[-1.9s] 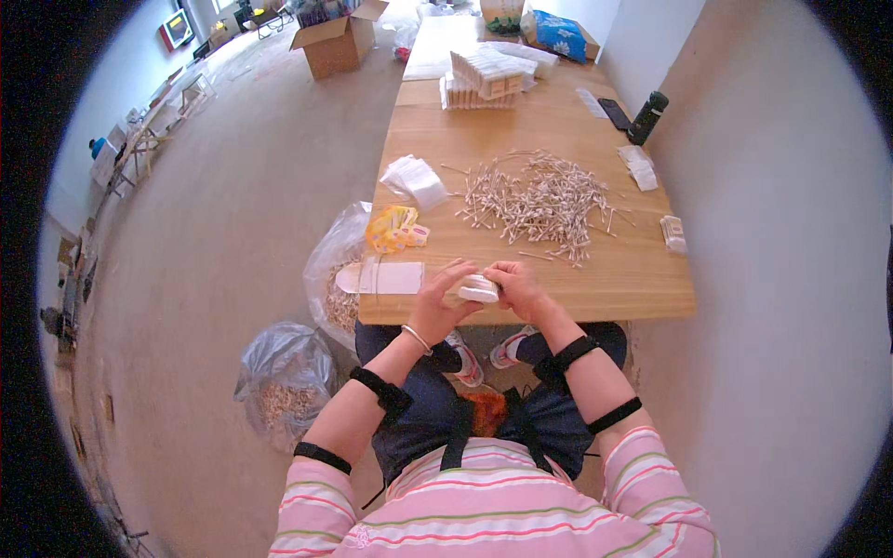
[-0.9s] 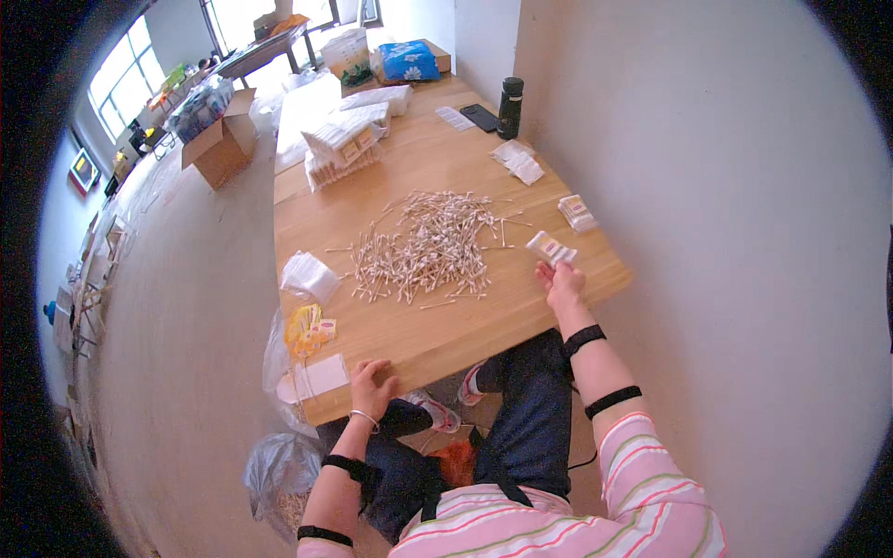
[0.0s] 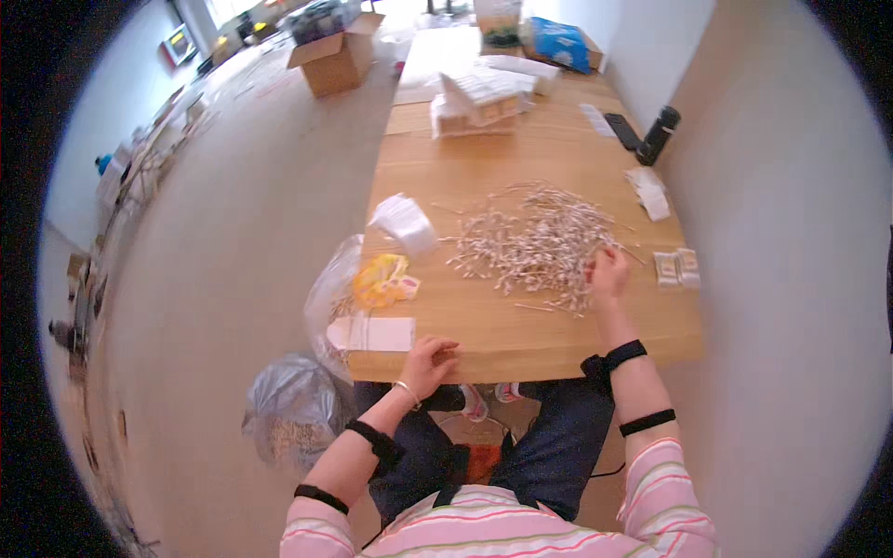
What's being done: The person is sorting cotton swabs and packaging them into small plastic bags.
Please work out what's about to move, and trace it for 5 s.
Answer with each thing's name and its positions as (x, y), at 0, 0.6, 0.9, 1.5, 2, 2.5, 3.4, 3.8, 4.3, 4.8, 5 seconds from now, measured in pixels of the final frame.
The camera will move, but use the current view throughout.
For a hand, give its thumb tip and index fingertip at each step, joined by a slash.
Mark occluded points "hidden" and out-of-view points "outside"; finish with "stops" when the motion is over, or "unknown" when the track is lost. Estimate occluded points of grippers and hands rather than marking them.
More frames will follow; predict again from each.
small clear plastic bag: hidden (418, 232) (427, 232) (418, 304) (382, 304) (377, 308) (351, 328) (328, 323) (316, 321) stops
left hand: (455, 363)/(455, 346) (458, 356)/(455, 349) (462, 352)/(459, 346) (432, 323)/(426, 317) (376, 304)/(382, 313) (359, 319)/(357, 318) (349, 335)/(343, 334) (340, 336)/(329, 334) (334, 337)/(327, 341) (324, 340)/(327, 342) (328, 330)/(336, 332)
right hand: (601, 255)/(601, 252) (439, 263)/(439, 260) (445, 260)/(445, 257) (438, 303)/(434, 290) (410, 322)/(408, 319) (390, 309)/(394, 315) (364, 325)/(372, 318) (352, 329)/(356, 327) (345, 332)/(346, 330) (341, 315)/(344, 315) (339, 319)/(342, 318)

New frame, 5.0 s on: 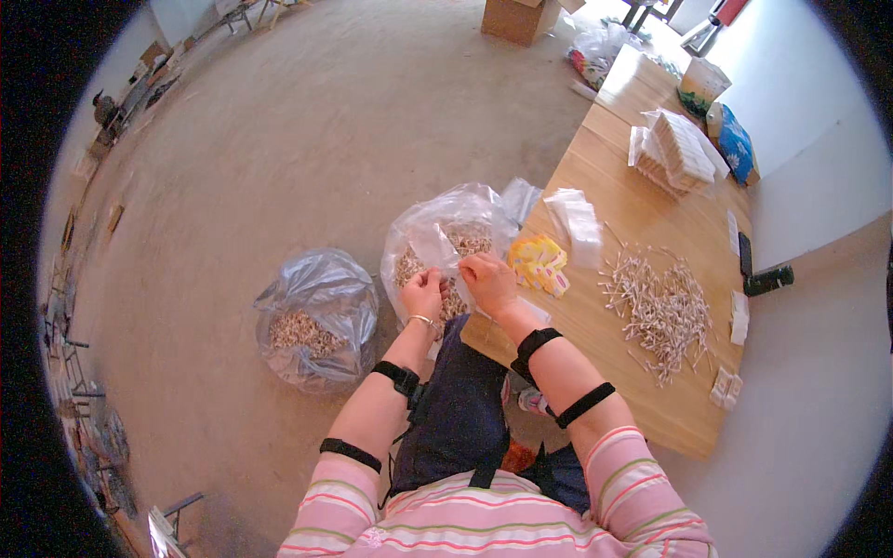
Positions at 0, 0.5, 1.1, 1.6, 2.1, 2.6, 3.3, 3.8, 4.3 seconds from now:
small clear plastic bag: (435, 250) (447, 276) (450, 274) (446, 278) (459, 282) (475, 288) stops
left hand: (434, 267)/(438, 272) (456, 291)/(461, 297) (456, 295)/(457, 302) (465, 302)/(461, 309) (458, 295)/(431, 283) (570, 361)/(587, 338) (582, 347)/(595, 324) (577, 346)/(580, 343) (567, 356)/(574, 345)
right hand: (463, 267)/(465, 267) (482, 277)/(482, 271) (480, 270)/(478, 273) (474, 270)/(478, 274) (566, 284)/(582, 272) (616, 351)/(634, 342) (605, 364)/(627, 346) (628, 361)/(641, 354) (601, 366)/(623, 352)

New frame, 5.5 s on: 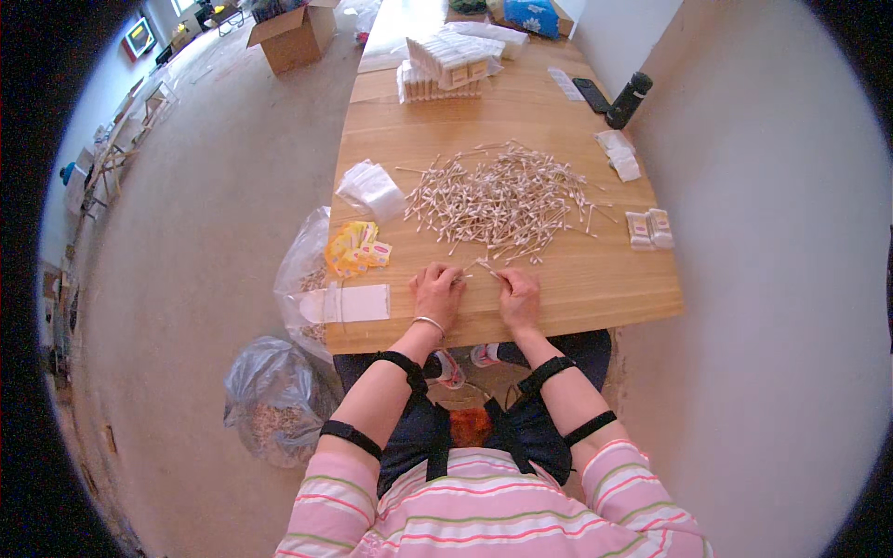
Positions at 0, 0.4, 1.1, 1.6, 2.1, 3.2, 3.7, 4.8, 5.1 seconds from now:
bunch of cotton swabs: (462, 278) (459, 297) (453, 295) (459, 285) (459, 285) (457, 285) (446, 288) (442, 292) (425, 289)
left hand: (463, 284)/(458, 271) (447, 306)/(445, 296) (448, 303)/(437, 277) (448, 298)/(445, 277) (449, 300)/(446, 280) (449, 301)/(440, 273) (443, 303)/(440, 275) (431, 293)/(411, 263) (400, 283)/(396, 265)
right hand: (505, 278)/(502, 272) (488, 276)/(484, 268) (474, 268)/(468, 261) (487, 277)/(484, 266) (489, 259)/(493, 256) (475, 269)/(475, 246) (483, 278)/(483, 256) (465, 287)/(467, 262) (424, 309)/(436, 264)

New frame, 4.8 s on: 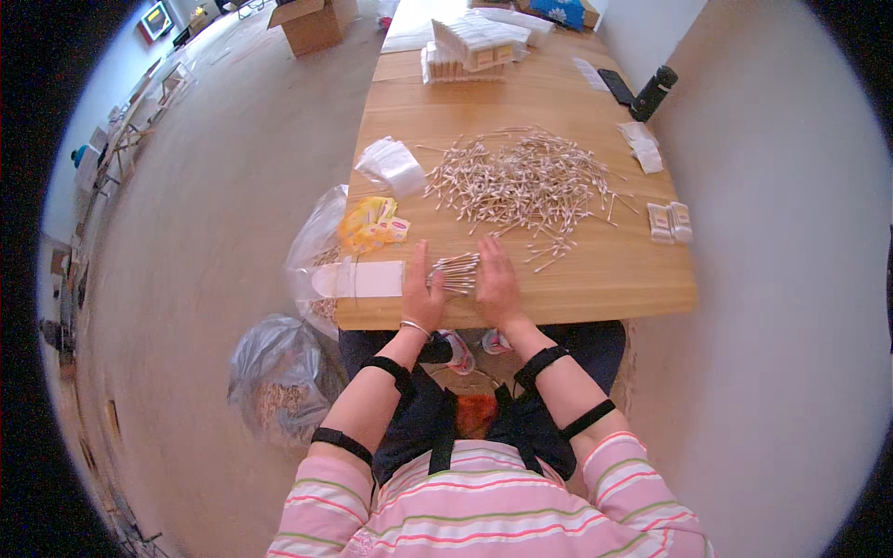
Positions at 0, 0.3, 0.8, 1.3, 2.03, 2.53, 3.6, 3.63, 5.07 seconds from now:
bunch of cotton swabs: (455, 273) (438, 270) (447, 277) (447, 276) (443, 277) (438, 279) (445, 275) (444, 275) (434, 278)
left hand: (444, 275)/(425, 243) (413, 263)/(409, 245) stops
right hand: (478, 270)/(482, 245) (435, 291)/(450, 246) (453, 291)/(466, 246) (464, 257)/(470, 232) (455, 265)/(466, 234) (430, 307)/(449, 260) (460, 258)/(456, 241) (462, 256)/(459, 236) (441, 315)/(448, 262)

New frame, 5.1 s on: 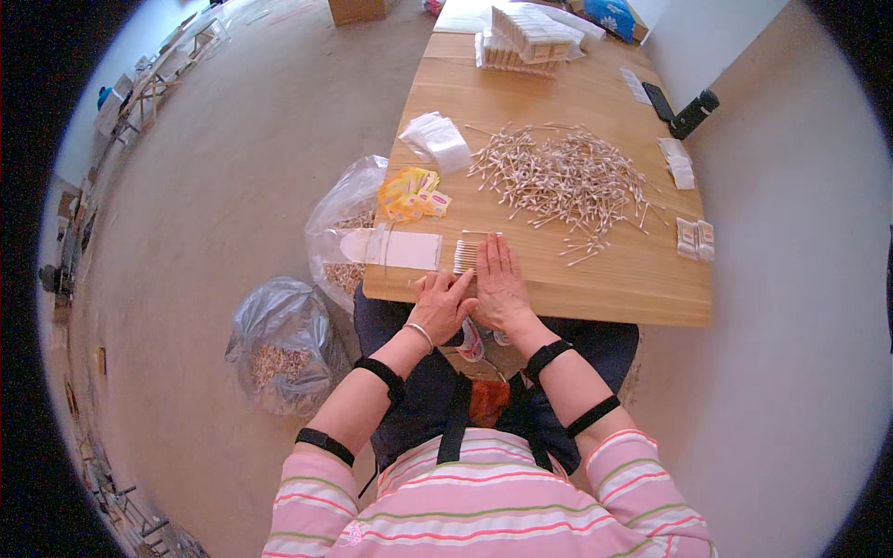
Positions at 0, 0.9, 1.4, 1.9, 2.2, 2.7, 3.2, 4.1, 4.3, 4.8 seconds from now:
bunch of cotton swabs: (470, 257) (470, 255) (471, 256) (470, 255) (471, 255) (472, 261) (473, 262) (463, 262) (443, 258) (416, 253)
left hand: (473, 301)/(471, 272) (479, 301)/(471, 262) (483, 294)/(471, 257) (481, 287)/(471, 252) (477, 280)/(470, 249) (466, 278)/(472, 244) (464, 281)/(465, 244) (448, 244)/(449, 228) (422, 236)/(430, 224) (394, 232)/(403, 222)
right hand: (470, 295)/(486, 243) (471, 292)/(484, 243) (474, 289)/(485, 242) (470, 289)/(485, 242) (469, 287)/(486, 242) (467, 292)/(486, 242) (463, 297)/(486, 243) (453, 294)/(478, 250) (431, 287)/(455, 247) (409, 278)/(431, 238)

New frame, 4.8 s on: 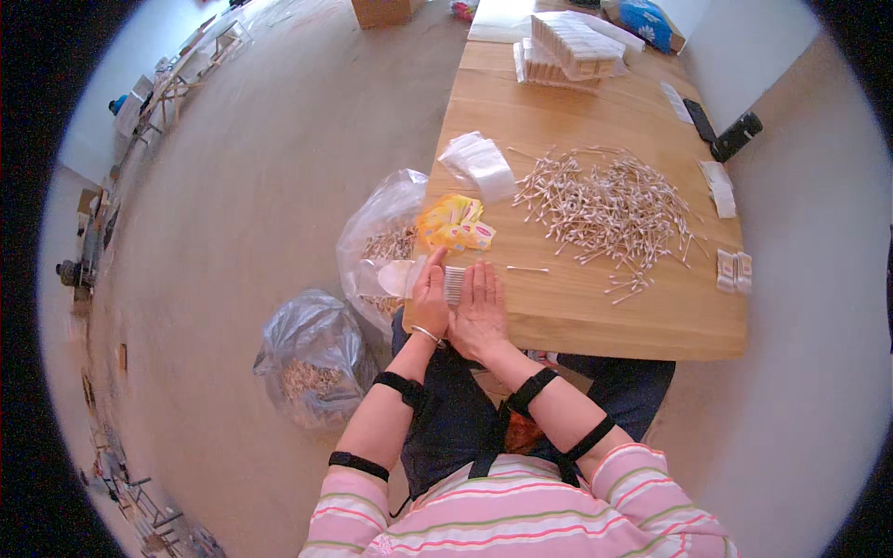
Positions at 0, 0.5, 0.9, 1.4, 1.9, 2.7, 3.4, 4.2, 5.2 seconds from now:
small clear plastic bag: (393, 278) (393, 278) (404, 277) (407, 276) (390, 277) (399, 282) (411, 278) (417, 276) (407, 278)
bunch of cotton swabs: (456, 285) (449, 280) (444, 282) (428, 281) (412, 279) (405, 282) (417, 279) (422, 276) (410, 278)
small yellow label card: hidden hidden hidden hidden hidden hidden (486, 231) (434, 278) (411, 279)
left hand: (434, 264)/(442, 250) (441, 264)/(442, 248) (400, 287)/(406, 253) (407, 293)/(417, 258) (393, 289)/(382, 247) (401, 261)/(402, 271) (401, 263)/(404, 270) (406, 260)/(407, 267) (394, 261)/(395, 269)

